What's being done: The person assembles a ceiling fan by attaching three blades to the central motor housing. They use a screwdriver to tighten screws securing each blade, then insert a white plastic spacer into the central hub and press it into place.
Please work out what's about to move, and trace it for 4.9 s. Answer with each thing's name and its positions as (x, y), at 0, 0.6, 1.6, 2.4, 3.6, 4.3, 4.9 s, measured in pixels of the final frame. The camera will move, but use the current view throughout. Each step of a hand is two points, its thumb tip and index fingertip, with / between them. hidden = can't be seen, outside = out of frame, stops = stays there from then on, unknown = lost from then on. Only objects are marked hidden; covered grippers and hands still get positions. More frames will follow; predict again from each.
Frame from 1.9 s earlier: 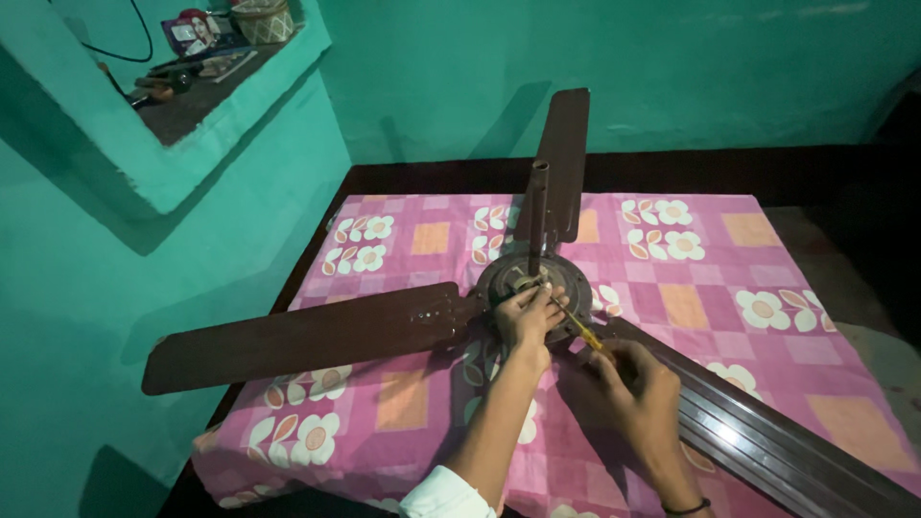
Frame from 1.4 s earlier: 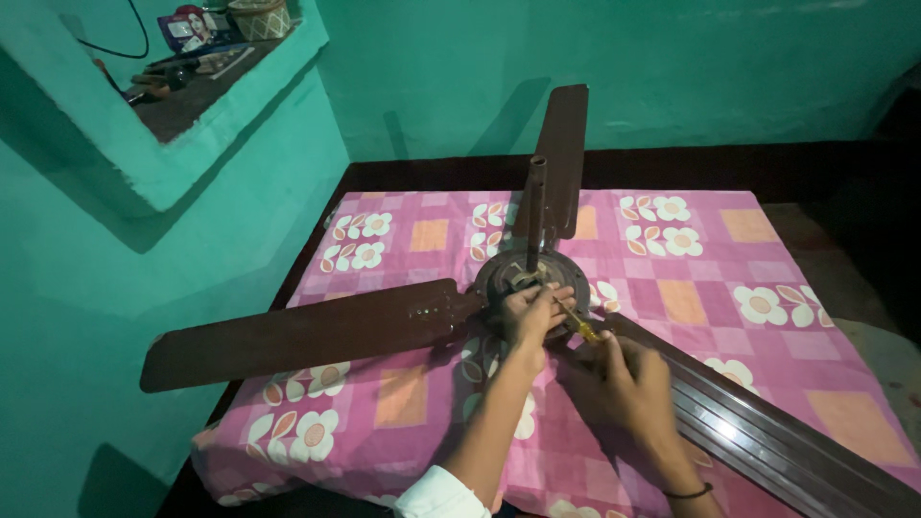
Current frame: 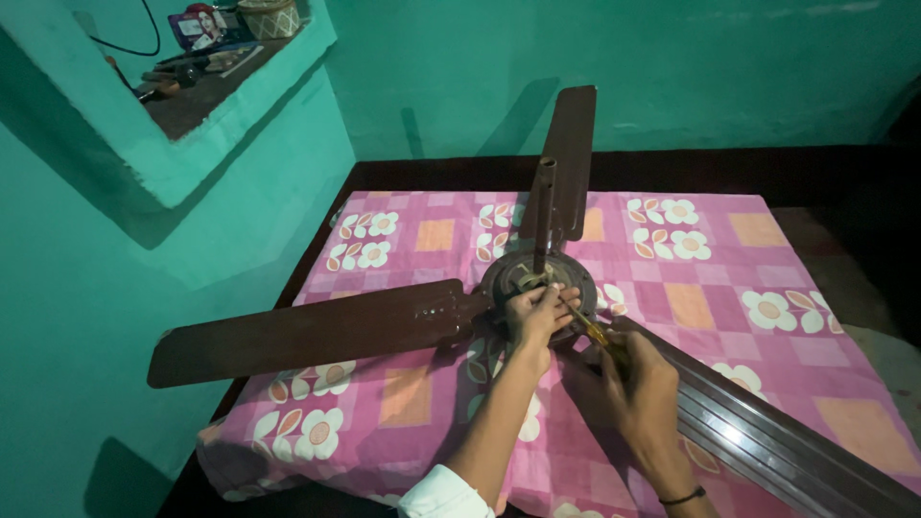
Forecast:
right hand: (606, 355)/(612, 335) (594, 358)/(600, 336) (599, 353)/(607, 339) (592, 344)/(599, 341) (594, 342)/(603, 318) (598, 339)/(605, 310) (604, 338)/(612, 331)

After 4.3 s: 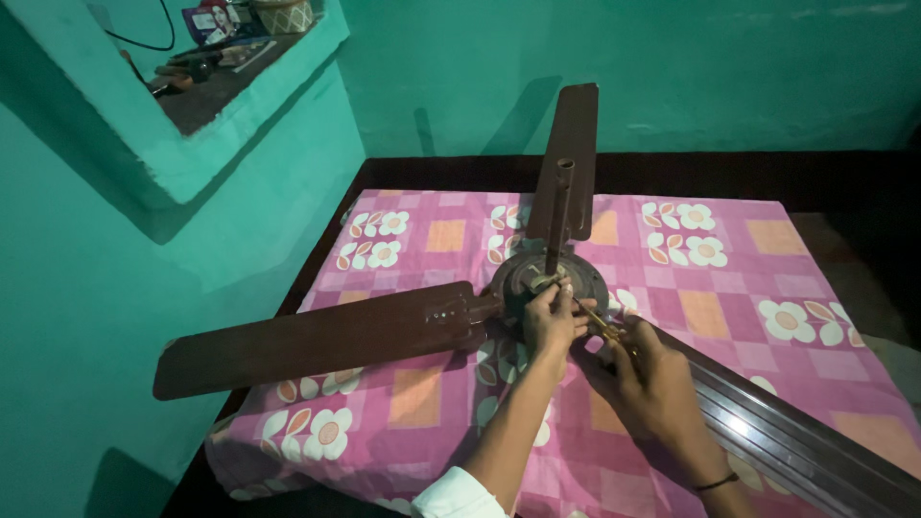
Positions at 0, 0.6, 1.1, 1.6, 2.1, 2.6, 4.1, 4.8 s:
brown three-blade ceiling fan: (550, 294) (549, 295) (549, 303) (552, 305) (550, 313) (551, 323) stops
yellow-handled screwdriver: (610, 332) (610, 335) (669, 340) (670, 353) (676, 354) (682, 357) (731, 365) (692, 414)
left hand: (567, 285)/(574, 279) (571, 291)/(582, 301) (550, 268)/(542, 248) (554, 271)/(553, 261) (555, 277)/(554, 274) (555, 288)/(553, 289) stops
right hand: (613, 348)/(621, 318) (619, 346)/(626, 339) (674, 354)/(673, 333) (640, 397)/(655, 368) (683, 401)/(664, 355) (672, 403)/(664, 363) (728, 407)/(719, 387) (739, 412)/(733, 383)

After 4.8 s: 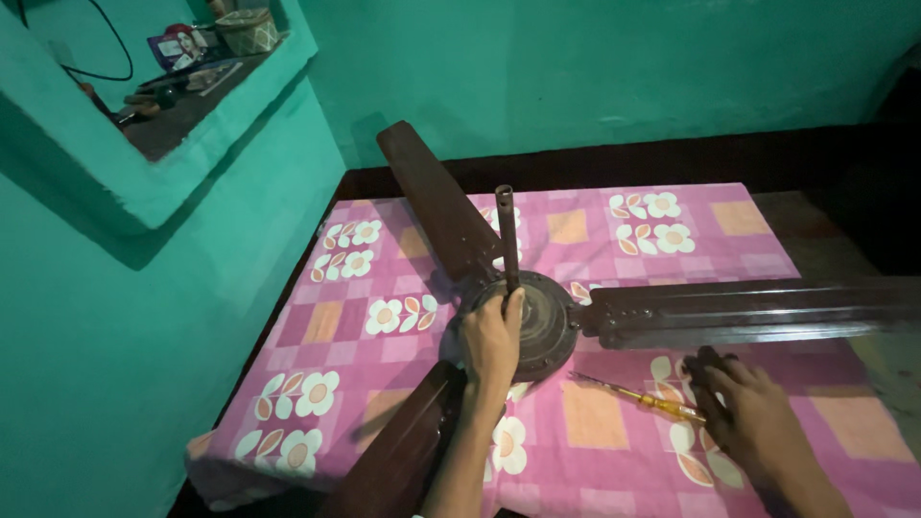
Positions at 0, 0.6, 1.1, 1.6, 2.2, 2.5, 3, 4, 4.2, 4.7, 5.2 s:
left hand: (519, 291)/(511, 291) (517, 288)/(511, 283) (516, 293)/(510, 284) (527, 315)/(512, 287) (521, 328)/(524, 319) (528, 343)/(530, 327) (512, 334)/(517, 332) (507, 331)/(513, 332) (506, 329)/(512, 332) (508, 319)/(515, 330) (496, 310)/(504, 318)
right hand: (703, 395)/(695, 367) (738, 400)/(738, 386) (749, 405)/(755, 390) (668, 404)/(665, 392) (547, 340)/(544, 331) (545, 334)/(538, 324) (535, 337)/(526, 326) (535, 332)/(526, 330) (531, 337)/(526, 329) (530, 332)/(530, 317) (545, 325)/(543, 316)

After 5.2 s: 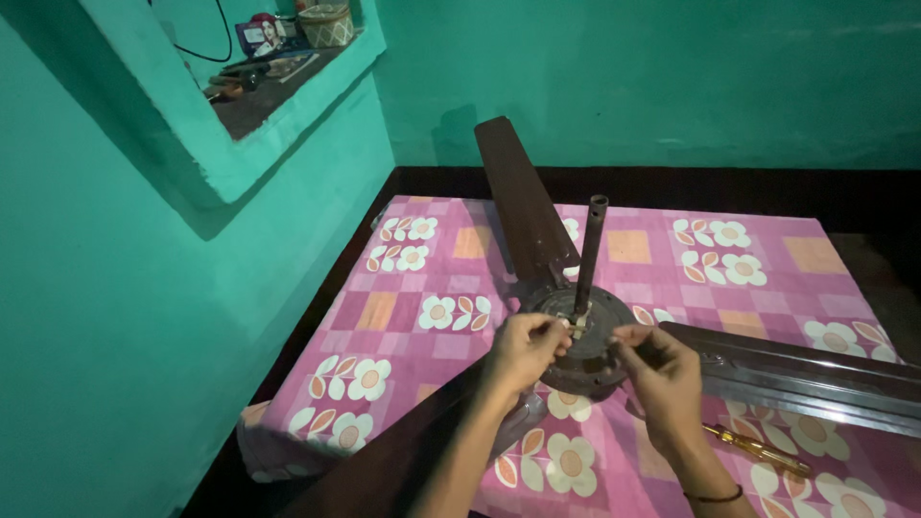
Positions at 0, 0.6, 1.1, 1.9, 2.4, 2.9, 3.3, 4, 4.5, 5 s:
left hand: (565, 325)/(571, 334) (556, 312)/(557, 303) (561, 306)/(564, 297) (574, 301)/(578, 296) stops
right hand: (617, 347)/(614, 337) (582, 290)/(595, 293) (587, 294)/(591, 290) (587, 283)/(585, 280) (627, 325)/(614, 312) (621, 340)/(617, 345) (621, 347)/(619, 349) (617, 350)/(615, 350) (610, 326)/(606, 310) (589, 311)/(589, 300)

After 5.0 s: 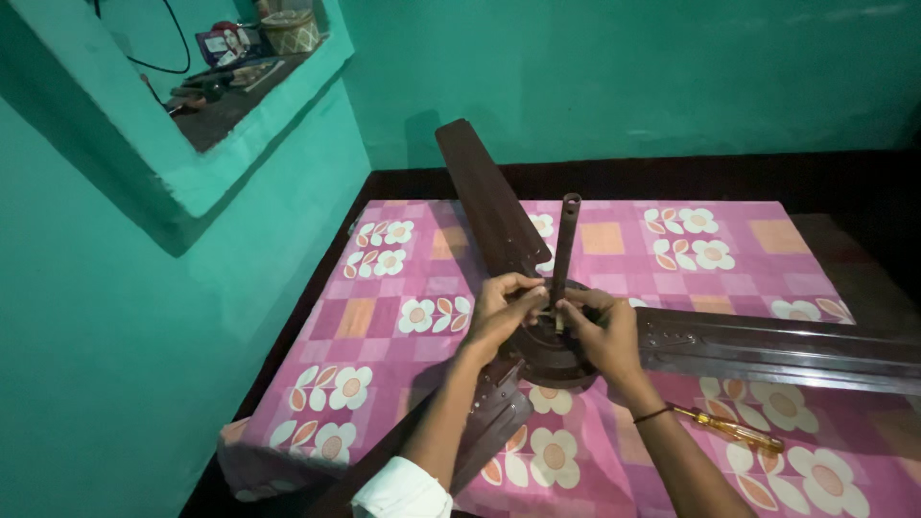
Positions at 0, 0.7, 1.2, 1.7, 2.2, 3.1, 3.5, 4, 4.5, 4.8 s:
right hand: (561, 304)/(561, 293) (563, 305)/(563, 292) (562, 305)/(562, 294) (581, 305)/(579, 310) (586, 299)/(583, 297) (579, 304)/(578, 292) (578, 303)/(575, 293) (580, 287)/(567, 311) (596, 317)/(587, 297) (594, 322)/(582, 302)

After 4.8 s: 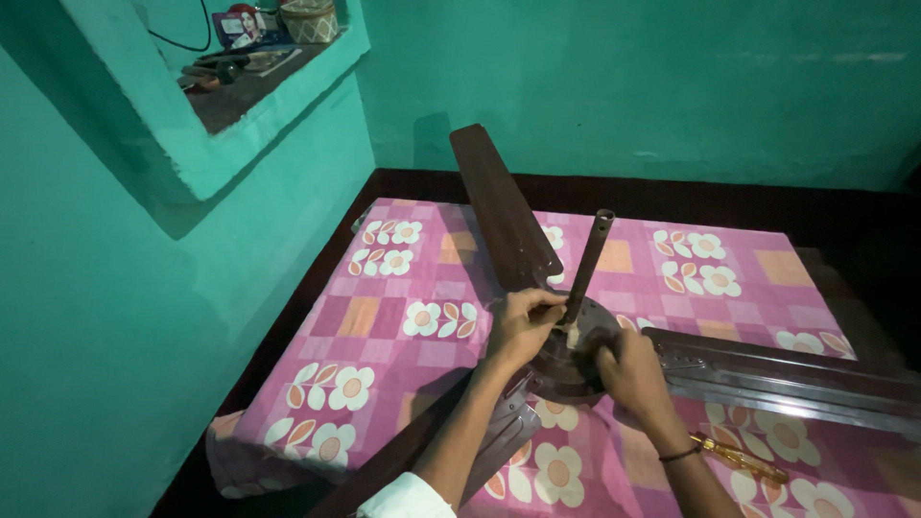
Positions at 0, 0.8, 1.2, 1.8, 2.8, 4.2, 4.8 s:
left hand: (562, 310)/(567, 299) (564, 310)/(567, 297) (564, 311)/(567, 298) (563, 312)/(567, 300) (565, 310)/(566, 301) (577, 315)/(568, 299) (581, 412)/(558, 320)
right hand: (608, 340)/(597, 318) (587, 329)/(593, 311) (583, 316)/(588, 307) (596, 347)/(587, 312) (588, 322)/(578, 329) (599, 343)/(591, 339) (570, 378)/(579, 323)

